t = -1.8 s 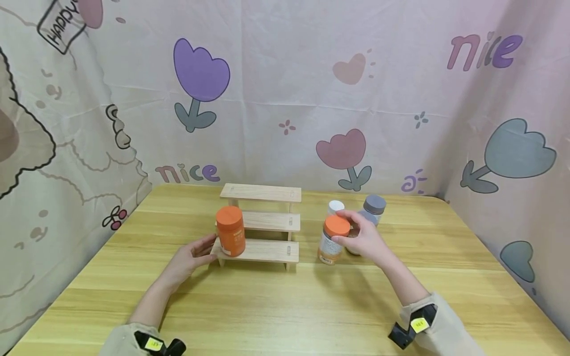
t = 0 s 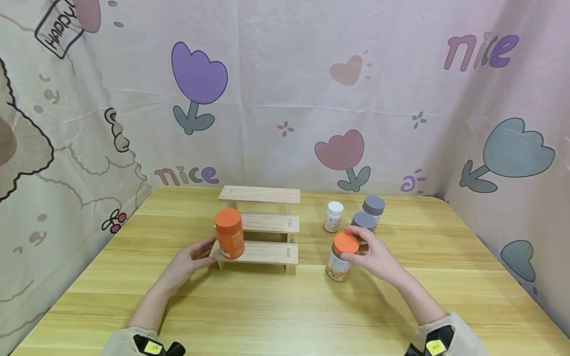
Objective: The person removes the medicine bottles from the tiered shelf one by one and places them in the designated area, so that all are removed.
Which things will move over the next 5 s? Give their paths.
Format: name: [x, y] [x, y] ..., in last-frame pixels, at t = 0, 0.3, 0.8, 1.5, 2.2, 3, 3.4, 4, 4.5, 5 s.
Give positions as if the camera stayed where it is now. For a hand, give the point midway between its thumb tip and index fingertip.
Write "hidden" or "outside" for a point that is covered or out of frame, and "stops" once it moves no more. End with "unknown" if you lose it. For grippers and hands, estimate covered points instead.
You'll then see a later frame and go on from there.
large all-orange medicine bottle: [230, 233] [230, 233] [230, 233] [230, 233] [230, 233] [230, 233] [233, 234] [252, 237] [272, 229] [291, 217]
right hand: [338, 244] [338, 234] [323, 220] [272, 213] [236, 214] [217, 226] [221, 227] [242, 229] [265, 218] [285, 206]

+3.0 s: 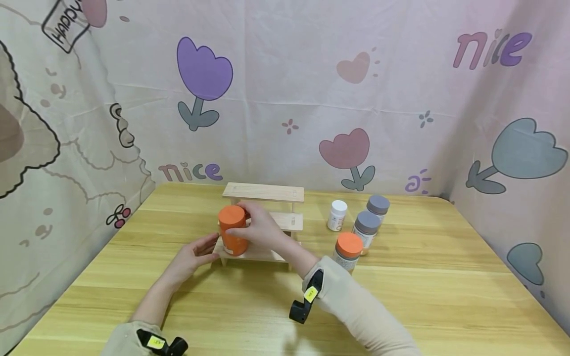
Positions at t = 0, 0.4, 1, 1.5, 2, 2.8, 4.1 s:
large all-orange medicine bottle: [233, 230] [236, 232] [255, 235] [276, 228] [294, 215] [337, 198] [406, 226]
right hand: [221, 223] [225, 225] [245, 226] [268, 216] [289, 204] [336, 183] [410, 214]

